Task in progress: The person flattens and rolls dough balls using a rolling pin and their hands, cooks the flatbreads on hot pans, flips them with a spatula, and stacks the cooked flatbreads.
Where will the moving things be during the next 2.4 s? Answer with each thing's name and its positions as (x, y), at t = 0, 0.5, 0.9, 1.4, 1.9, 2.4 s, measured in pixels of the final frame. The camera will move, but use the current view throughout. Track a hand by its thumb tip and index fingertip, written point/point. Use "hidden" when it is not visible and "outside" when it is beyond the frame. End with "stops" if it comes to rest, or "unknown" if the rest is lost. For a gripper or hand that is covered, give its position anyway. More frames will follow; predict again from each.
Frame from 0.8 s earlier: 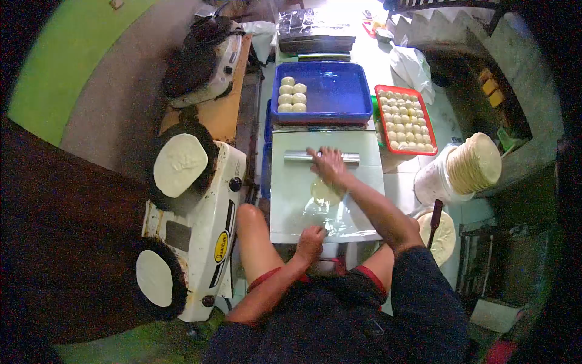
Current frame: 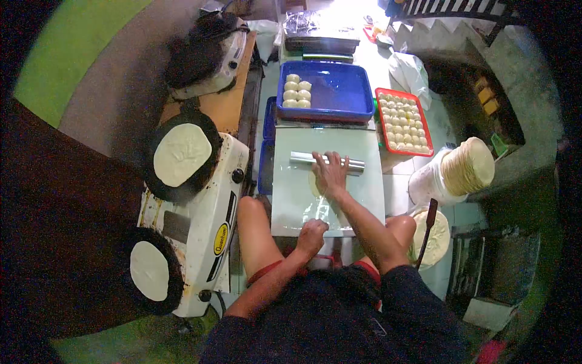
metal rolling pin: (327, 162) (325, 178) (333, 174) (327, 171) (341, 178) (333, 150)
right hand: (315, 167)/(317, 152) (320, 179)/(320, 166) (322, 169)/(323, 171) (319, 181)/(310, 158) (332, 190)/(327, 171) (322, 157)/(318, 139)

